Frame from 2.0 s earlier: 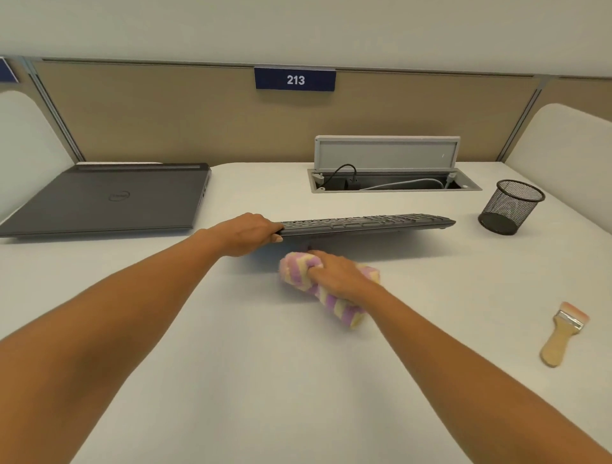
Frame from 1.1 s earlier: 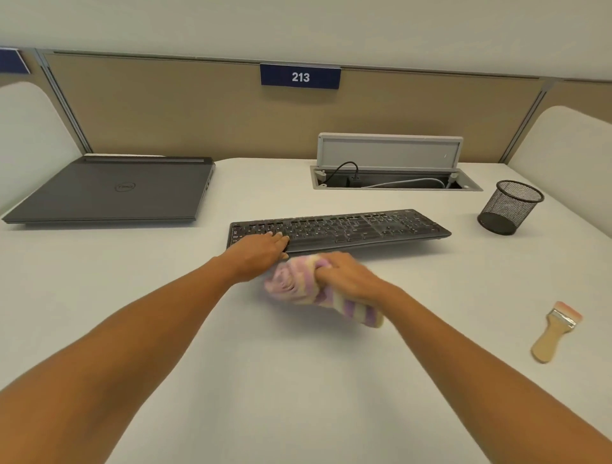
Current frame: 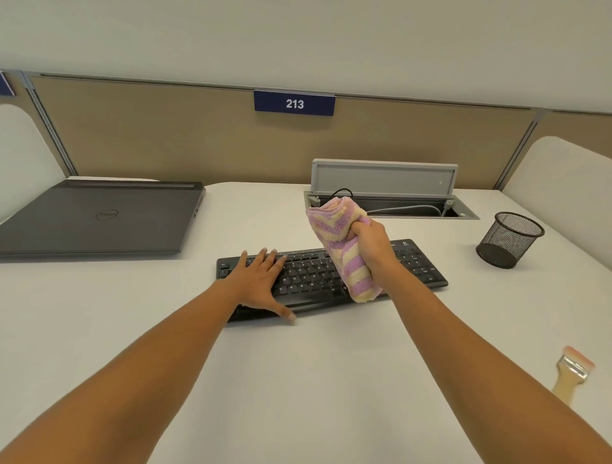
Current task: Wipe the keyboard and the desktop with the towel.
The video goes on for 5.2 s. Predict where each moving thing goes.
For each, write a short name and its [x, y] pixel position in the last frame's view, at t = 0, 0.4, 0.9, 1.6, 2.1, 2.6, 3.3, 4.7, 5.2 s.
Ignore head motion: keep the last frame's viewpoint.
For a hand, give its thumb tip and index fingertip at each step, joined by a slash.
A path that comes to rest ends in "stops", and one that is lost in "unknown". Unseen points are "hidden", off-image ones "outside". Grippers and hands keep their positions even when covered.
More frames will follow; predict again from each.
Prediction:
black keyboard: [328, 277] [329, 282] [349, 287] stops
purple and yellow zigzag towel: [345, 248] [362, 215] [398, 238] [263, 246] [200, 291] [242, 376] [357, 325] [359, 416] [497, 428]
left hand: [297, 317]/[283, 251] [304, 316]/[300, 253] [310, 321]/[296, 257] [194, 277]/[167, 261] [135, 290]/[135, 279] [214, 302]/[217, 285] [263, 312]/[266, 281] [295, 405]/[285, 372] [280, 451]/[267, 408]
right hand: [352, 232]/[350, 234] [368, 202]/[361, 202] [384, 242]/[384, 231] [255, 246]/[254, 235] [202, 299]/[181, 301] [242, 386]/[223, 380] [379, 337]/[362, 304] [352, 383]/[337, 376] [470, 391]/[452, 386]

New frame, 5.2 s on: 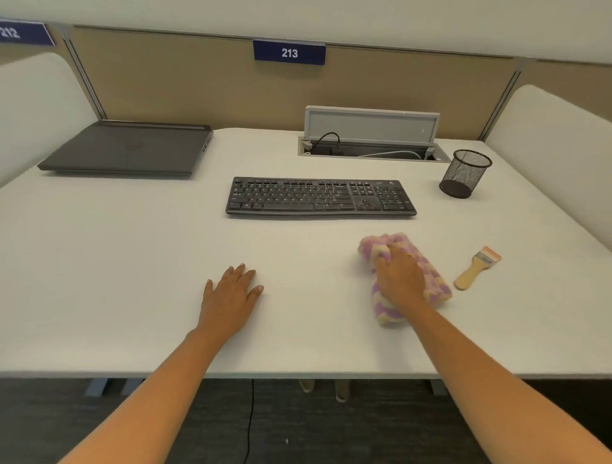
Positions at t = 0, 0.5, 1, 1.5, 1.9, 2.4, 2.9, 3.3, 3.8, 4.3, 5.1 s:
purple and yellow zigzag towel: [402, 276] [374, 287] [222, 310] [288, 245] [187, 246] [56, 341] [104, 350] [11, 274] outside outside [132, 259]
left hand: [256, 284]/[251, 266] [223, 287]/[220, 268] [156, 300]/[157, 279] [76, 313]/[72, 292] [49, 323]/[45, 301] outside outside outside outside outside [111, 226]/[133, 226]
right hand: [384, 249]/[380, 257] [381, 254]/[369, 263] [220, 279]/[218, 272] [279, 236]/[271, 232] [178, 240]/[173, 247] [88, 306]/[67, 321] [97, 316]/[110, 305] [9, 261]/outside outside [14, 265]/outside [143, 219]/[181, 204]

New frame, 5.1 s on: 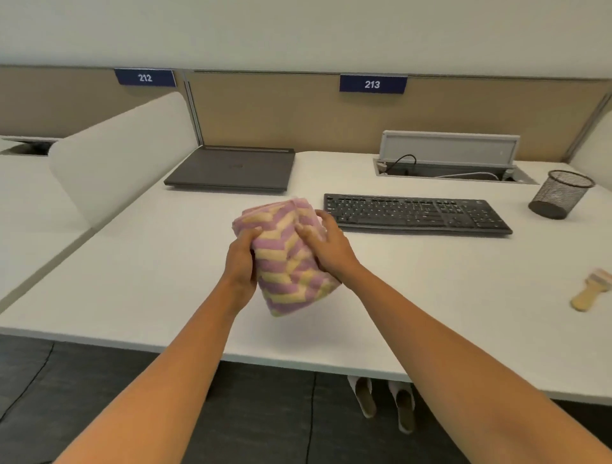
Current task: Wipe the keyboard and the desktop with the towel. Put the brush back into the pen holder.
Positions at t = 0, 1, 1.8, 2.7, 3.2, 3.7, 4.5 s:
purple and yellow zigzag towel: [286, 255] [606, 225] outside outside stops
wooden-handled brush: [592, 289] [592, 289] [592, 289] [592, 289] [589, 281] [601, 280] outside
left hand: [261, 229]/[279, 229] [579, 224]/[545, 202] outside/[607, 232] [568, 245]/[561, 228] [546, 243]/[535, 230] [551, 244]/[541, 229] [551, 243]/[542, 229]
right hand: [290, 223]/[307, 213] [606, 213]/[611, 206] outside outside [585, 260]/[600, 257] [581, 253]/[596, 251] outside

